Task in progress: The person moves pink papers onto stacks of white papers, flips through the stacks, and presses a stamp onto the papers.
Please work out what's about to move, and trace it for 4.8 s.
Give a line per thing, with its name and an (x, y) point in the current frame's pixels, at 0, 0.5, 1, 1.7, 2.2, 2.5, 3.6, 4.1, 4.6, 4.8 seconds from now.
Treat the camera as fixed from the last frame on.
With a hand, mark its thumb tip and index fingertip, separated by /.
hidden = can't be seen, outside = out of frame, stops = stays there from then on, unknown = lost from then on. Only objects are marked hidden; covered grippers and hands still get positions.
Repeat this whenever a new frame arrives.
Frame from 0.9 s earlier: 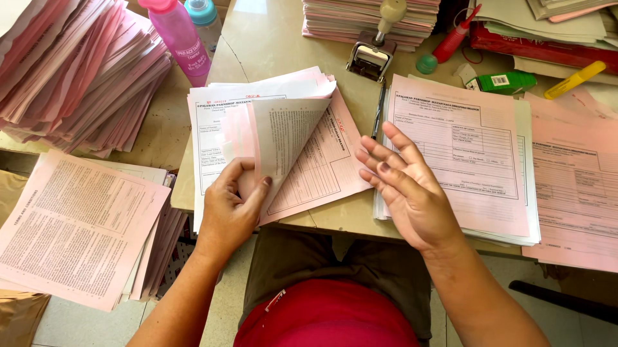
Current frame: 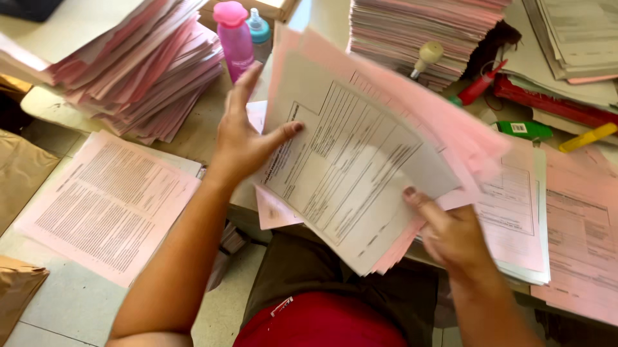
bundle of pink and white forms: (362, 154) (340, 108) (346, 126) (306, 118) (340, 130) (341, 131) (335, 128) (336, 133) (340, 121) (342, 116)
left hand: (302, 127)/(267, 76) (282, 125)/(263, 96) (267, 144)/(260, 108) (245, 135)/(214, 90) (279, 144)/(284, 105) (260, 143)/(249, 100) (267, 91)/(236, 75) (291, 111)/(262, 81) (296, 124)/(279, 110) (291, 118)/(272, 102)
right hand: (409, 194)/(415, 166) (377, 148)/(385, 116) (393, 137)/(412, 109) (367, 153)/(366, 138) (376, 157)/(359, 149) (395, 147)/(387, 126) (431, 94)/(458, 69) (417, 108)/(434, 78) (385, 126)/(395, 110) (395, 118)/(405, 99)

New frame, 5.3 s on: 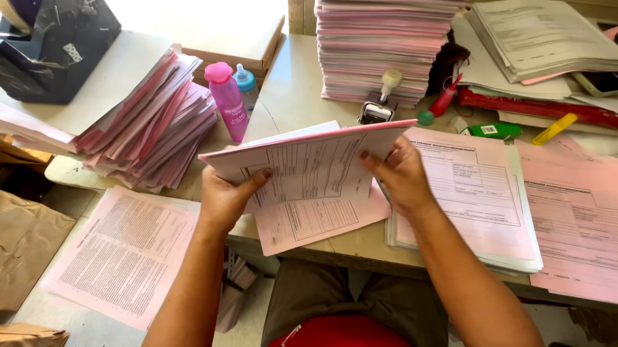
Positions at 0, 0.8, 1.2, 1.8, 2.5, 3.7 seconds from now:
bundle of pink and white forms: (309, 166) (304, 152) (304, 153) (291, 138) (310, 154) (96, 254)
left hand: (274, 172)/(260, 160) (273, 167)/(259, 156) (274, 174)/(263, 164) (265, 163)/(266, 164) (266, 176)/(250, 159) (78, 282)/(64, 287)
right hand: (360, 154)/(370, 136) (355, 164)/(364, 141) (353, 169)/(357, 146) (325, 195)/(314, 156) (348, 166)/(346, 151) (339, 218)/(338, 183)

